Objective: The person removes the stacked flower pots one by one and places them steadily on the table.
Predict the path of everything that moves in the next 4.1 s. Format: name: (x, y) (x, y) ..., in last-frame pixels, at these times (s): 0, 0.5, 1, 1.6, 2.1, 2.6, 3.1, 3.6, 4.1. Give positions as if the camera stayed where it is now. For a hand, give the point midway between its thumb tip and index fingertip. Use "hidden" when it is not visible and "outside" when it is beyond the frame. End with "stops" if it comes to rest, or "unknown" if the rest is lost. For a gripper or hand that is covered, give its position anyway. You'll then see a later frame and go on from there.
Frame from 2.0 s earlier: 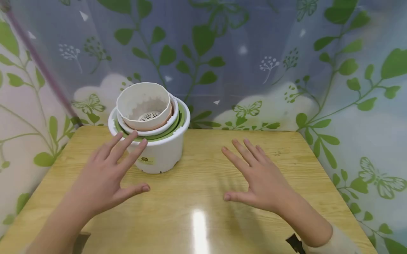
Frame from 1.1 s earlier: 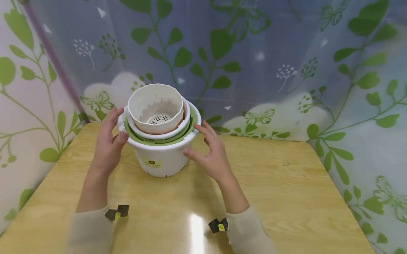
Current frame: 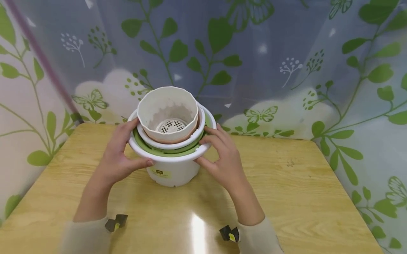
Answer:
small cream faceted flower pot: (168, 116) (185, 123) (193, 127) (193, 127) (200, 129) (200, 129) (201, 125) (207, 120) (232, 113)
peach faceted flower pot: (170, 140) (187, 148) (198, 152) stops
medium white round flower pot: (170, 146) (187, 154) (197, 161) stops
large white flower pot with green pots nested inside: (170, 152) (187, 159) (194, 165) (192, 165) (195, 166) stops
left hand: (151, 142) (164, 147) (167, 165) (179, 170) (185, 171) stops
right hand: (198, 150) (212, 160) (223, 162) (204, 150) (210, 149) (211, 148) (214, 149) (223, 150) (251, 149)

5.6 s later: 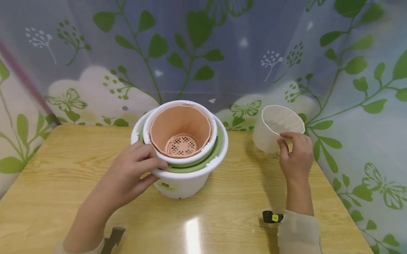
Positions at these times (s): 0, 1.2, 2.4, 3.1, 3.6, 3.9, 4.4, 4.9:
small cream faceted flower pot: (277, 128) (290, 129) (297, 134) (295, 134) (295, 133) (295, 133) (297, 133) (298, 132)
right hand: (277, 136) (284, 138) (291, 141) (291, 142) (292, 141) (292, 140) (294, 138) (295, 137)

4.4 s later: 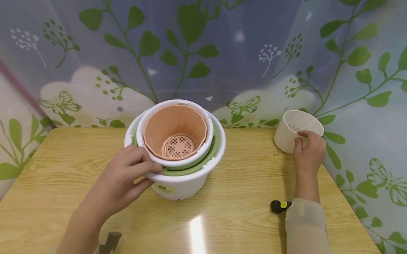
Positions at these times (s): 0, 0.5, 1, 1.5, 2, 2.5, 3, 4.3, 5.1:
right hand: (295, 135) (296, 134) (296, 134) (282, 125) (236, 131) (209, 149) (196, 155) (182, 154) (189, 155)

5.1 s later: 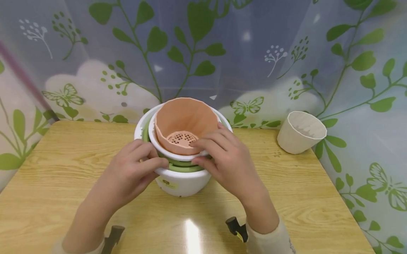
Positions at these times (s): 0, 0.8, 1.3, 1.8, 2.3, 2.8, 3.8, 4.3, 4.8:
peach faceted flower pot: (187, 126) (196, 120) (214, 110) (231, 102) (255, 96) (265, 96) (262, 106) (261, 113) (258, 120)
right hand: (194, 152) (209, 141) (226, 137) (246, 134) (263, 126) (269, 120) (264, 118) (260, 120) (258, 125)

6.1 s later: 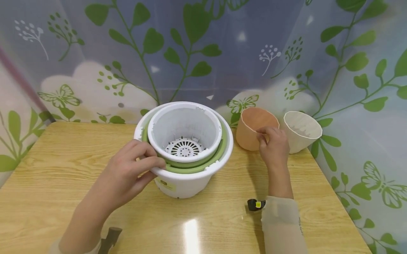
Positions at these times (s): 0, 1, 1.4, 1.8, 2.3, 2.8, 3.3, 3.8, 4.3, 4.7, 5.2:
right hand: (256, 132) (254, 132) (251, 127) (233, 127) (208, 144) (199, 152) (196, 153) (196, 154) (197, 157) (196, 156) (199, 155)

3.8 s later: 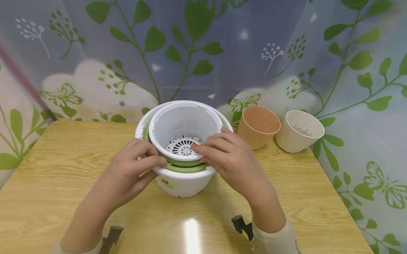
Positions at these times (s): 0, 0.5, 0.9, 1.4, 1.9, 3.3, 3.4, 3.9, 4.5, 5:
medium white round flower pot: (185, 131) (186, 131) (186, 130) (187, 131) (188, 127) (208, 108) (214, 103) (233, 93) (254, 83) (257, 84)
large white flower pot with green pots nested inside: (184, 164) (184, 164) (185, 164) (186, 164) (185, 165) (185, 162) (185, 161) (186, 156) stops
right hand: (197, 154) (198, 156) (197, 156) (200, 155) (207, 145) (230, 138) (235, 137) (252, 131) (267, 126) (264, 121)

